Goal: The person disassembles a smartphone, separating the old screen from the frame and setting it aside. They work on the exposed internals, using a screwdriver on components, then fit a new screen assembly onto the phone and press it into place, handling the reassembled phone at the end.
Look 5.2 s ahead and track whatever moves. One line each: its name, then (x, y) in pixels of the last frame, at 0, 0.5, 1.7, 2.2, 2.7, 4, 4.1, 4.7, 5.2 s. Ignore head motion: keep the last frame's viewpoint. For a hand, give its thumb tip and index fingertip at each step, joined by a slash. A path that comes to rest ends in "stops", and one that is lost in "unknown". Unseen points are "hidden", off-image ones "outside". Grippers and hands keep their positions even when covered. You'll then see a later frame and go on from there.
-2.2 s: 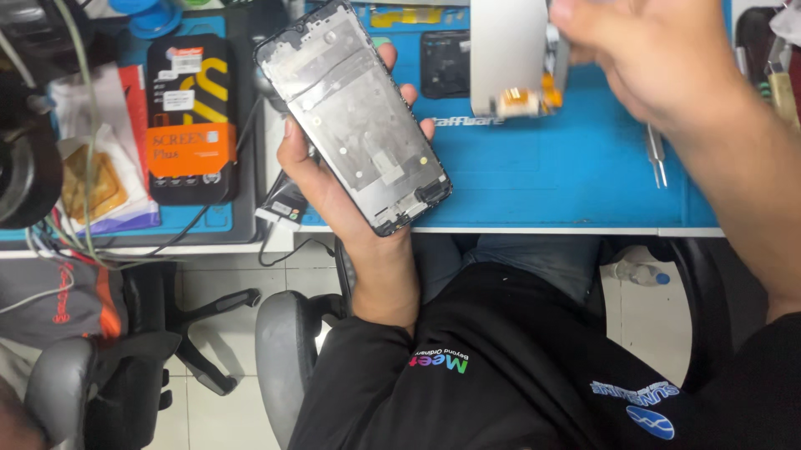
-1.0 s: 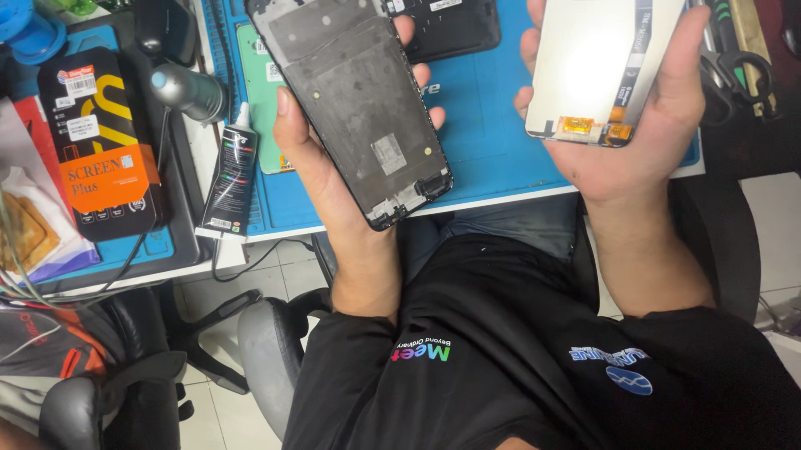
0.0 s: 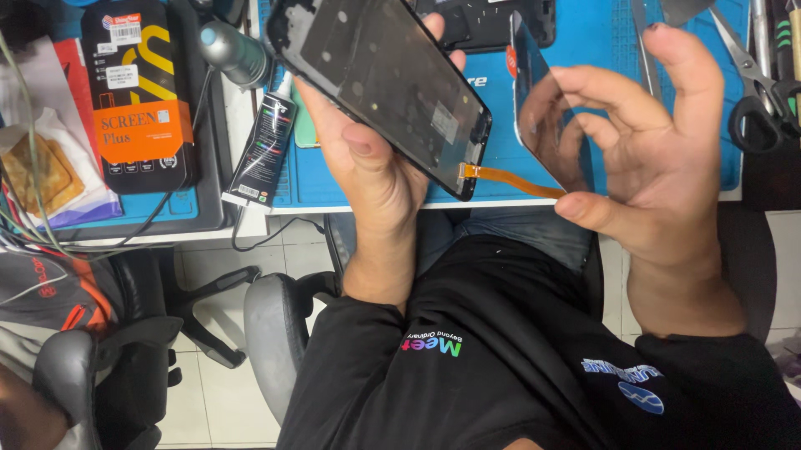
phone midframe with black rim: (382, 81) (384, 73) (385, 79) (409, 85) (419, 84) (457, 83) (456, 84) (469, 94) (471, 94)
new LCD screen with orange flex cable: (551, 110) (555, 113) (547, 123) (551, 99) (546, 96) (590, 118) (585, 137) (567, 142) (583, 142)
left hand: (358, 141)/(328, 28) (364, 147)/(322, 28) (370, 157)/(340, 33) (407, 164)/(322, 13) (427, 166)/(315, 12) (461, 105)/(367, 3) (457, 101)/(374, 5) (473, 122)/(380, 12) (479, 121)/(384, 12)
right hand: (560, 202)/(661, 38) (562, 204)/(656, 35) (556, 209)/(639, 43) (553, 200)/(653, 16) (551, 196)/(646, 11) (582, 236)/(553, 81) (591, 245)/(538, 99) (603, 221)/(515, 106) (625, 232)/(531, 104)

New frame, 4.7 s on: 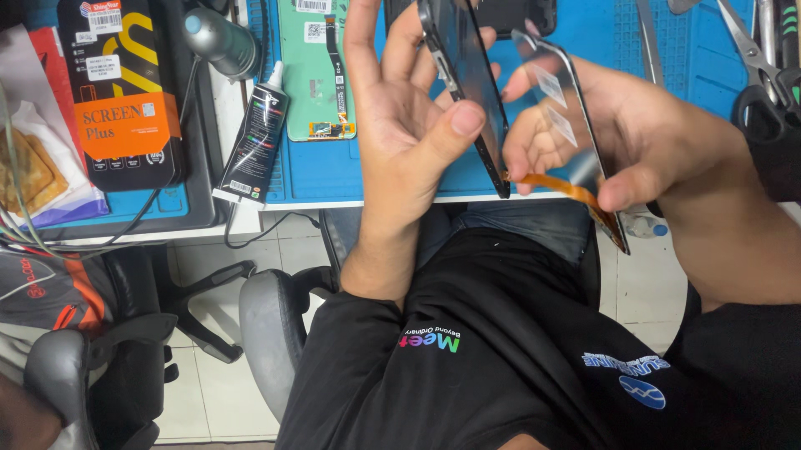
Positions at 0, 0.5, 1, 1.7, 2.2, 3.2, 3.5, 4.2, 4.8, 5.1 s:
phone midframe with black rim: (468, 82) (470, 83) (465, 78) (469, 82) (475, 80) (469, 95) (465, 97) (471, 98) (485, 161) (539, 166)
new LCD screen with orange flex cable: (571, 131) (588, 131) (578, 129) (571, 101) (529, 71) (517, 90) (514, 92) (518, 92) (536, 155) (593, 166)
left hand: (473, 112)/outside (480, 111)/outside (472, 108)/outside (474, 111)/outside (497, 141)/outside (507, 166)/(458, 4) (506, 162)/(453, 3) (511, 187)/(461, 9) (485, 279)/(472, 44) (337, 24)/(371, 59)
right hand: (610, 213)/(515, 95) (634, 223)/(532, 92) (613, 222)/(514, 99) (573, 189)/(537, 41) (546, 177)/outside (534, 193)/(559, 2) (529, 192)/(548, 4) (533, 201)/outside (535, 201)/(608, 56) (585, 197)/(714, 97)

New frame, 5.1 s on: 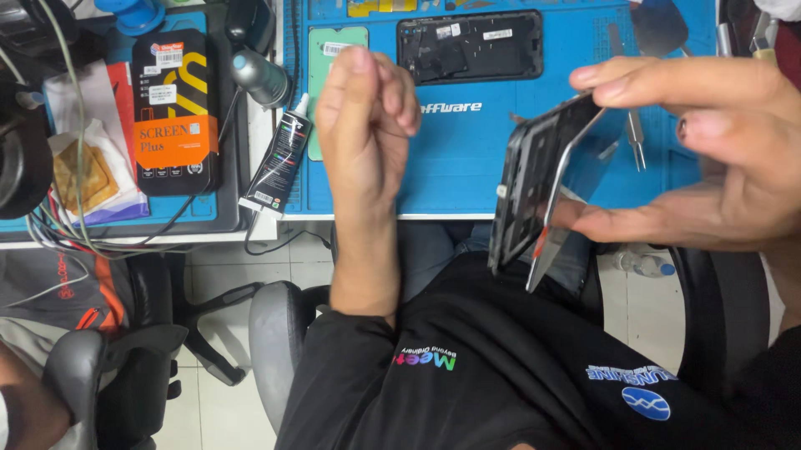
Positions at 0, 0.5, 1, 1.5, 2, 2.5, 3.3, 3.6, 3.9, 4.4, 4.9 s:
phone midframe with black rim: (526, 181) (589, 184) (599, 190) (598, 198) (590, 196) (577, 181) (534, 81) (539, 100) (556, 89) (541, 71) (507, 59)
new LCD screen with orange flex cable: (573, 181) (617, 182) (620, 187) (615, 193) (603, 222) (605, 187) (558, 83) (566, 104) (582, 102) (572, 77) (553, 69)
left hand: (357, 60)/(384, 90) (553, 79)/(650, 148) (573, 95)/(637, 132) (595, 142)/(633, 128) (590, 166)/(629, 159) (564, 211)/(617, 95) (546, 194)/(434, 20) (539, 213)/(440, 46) (551, 227)/outside (560, 167)/outside (538, 132)/outside
right hand: (572, 215)/(657, 116) (645, 218)/(631, 102) (645, 218)/(617, 89) (652, 228)/(604, 100) (639, 257)/(571, 248) (602, 272)/(533, 278) (530, 234)/(622, 59) (532, 227)/(602, 66) (539, 211)/(632, 44) (565, 152)/outside (557, 151)/(563, 33)

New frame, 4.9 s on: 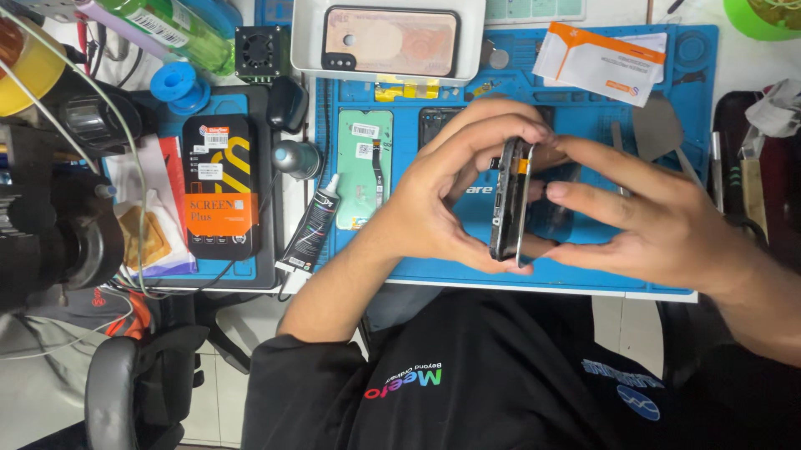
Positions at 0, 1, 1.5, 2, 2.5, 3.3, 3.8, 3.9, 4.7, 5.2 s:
phone midframe with black rim: (506, 200) (519, 186) (520, 186) (520, 188) (520, 190) (528, 192) (538, 197) (538, 197) (592, 191) (591, 185)
new LCD screen with orange flex cable: (544, 200) (539, 185) (539, 185) (537, 187) (536, 190) (540, 191) (546, 197) (546, 197) (595, 192) (593, 186)
left hand: (525, 271)/(533, 141) (520, 270)/(515, 122) (520, 269)/(515, 116) (518, 270)/(518, 114) (517, 270)/(515, 112) (518, 274)/(521, 116) (510, 278)/(524, 129) (514, 275)/(528, 128) (502, 229)/(530, 126) (502, 211)/(528, 124)
right hand: (546, 256)/(552, 190) (559, 267)/(540, 181) (560, 268)/(543, 182) (560, 272)/(541, 186) (556, 274)/(537, 188) (552, 273)/(535, 188) (562, 272)/(538, 195) (561, 271)/(537, 193) (605, 229)/(566, 196) (610, 221)/(563, 188)

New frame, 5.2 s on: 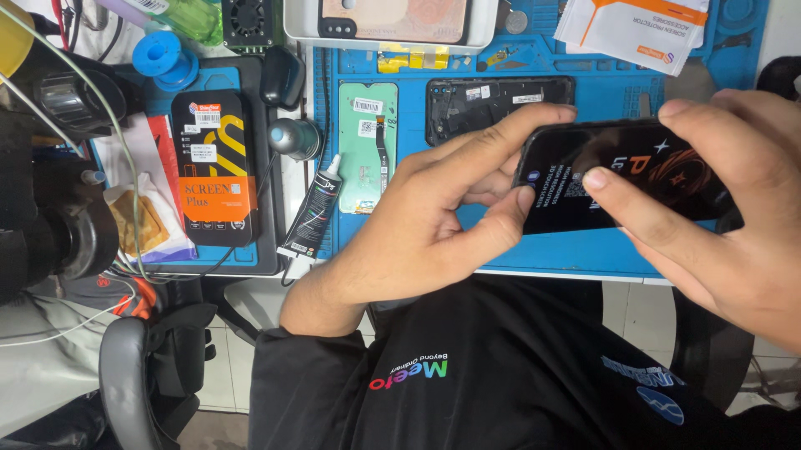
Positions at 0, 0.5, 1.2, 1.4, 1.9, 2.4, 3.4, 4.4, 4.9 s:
phone midframe with black rim: (622, 175) (622, 169) (604, 168) (592, 147) (532, 140) (510, 106) (504, 119) (530, 148) (545, 163)
new LCD screen with orange flex cable: (625, 176) (623, 170) (604, 171) (591, 152) (531, 144) (510, 108) (504, 119) (530, 148) (545, 163)
left hand: (521, 205)/(555, 107) (514, 192)/(552, 107) (466, 191)/(485, 113) (435, 170)/(444, 85) (402, 152)/(397, 78) (385, 89)/(366, 63) (472, 63)/(453, 26) (530, 108)/(512, 61) (551, 130)/(536, 79)
right hand: (637, 211)/(589, 178) (638, 205)/(588, 173) (631, 262)/(647, 163) (743, 166)/(750, 56) (672, 150)/(659, 107) (632, 157)/(649, 103) (596, 194)/(612, 186) (590, 185)/(619, 197) (604, 165)/(629, 181)

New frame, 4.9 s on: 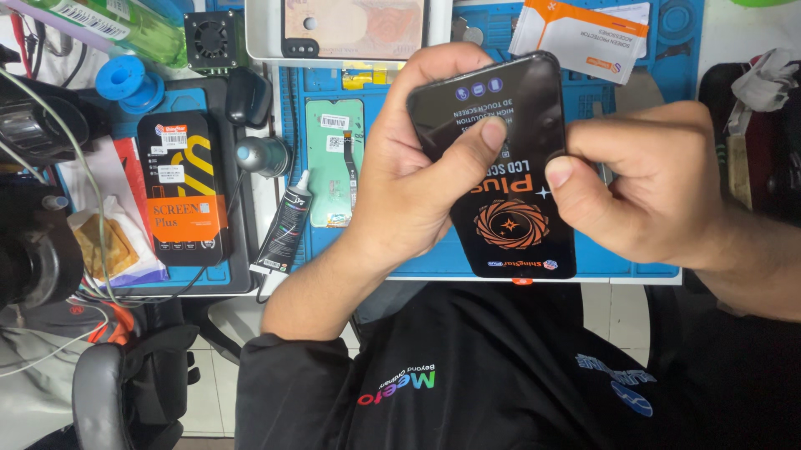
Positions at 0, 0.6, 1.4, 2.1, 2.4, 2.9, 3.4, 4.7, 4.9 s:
phone midframe with black rim: (498, 165) (516, 185) (541, 192) (551, 155) (546, 180) (511, 126) (459, 134) (493, 152) (509, 165)
new LCD screen with orange flex cable: (498, 165) (516, 187) (541, 205) (551, 157) (546, 183) (511, 129) (456, 134) (493, 152) (509, 165)
left hand: (499, 132)/(481, 84) (526, 163)/(514, 118) (525, 184)/(518, 162) (508, 195)/(502, 127) (499, 207)/(508, 161) (323, 172)/(292, 63) (466, 130)/(397, 70) (527, 169)/(450, 53) (537, 184)/(473, 64)
right hand: (554, 164)/(580, 179) (568, 139)/(592, 97) (584, 180)/(597, 143) (609, 155)/(619, 98) (590, 168)/(583, 104) (634, 119)/(642, 83) (562, 230)/(599, 181) (544, 200)/(569, 205) (557, 193)/(580, 195)

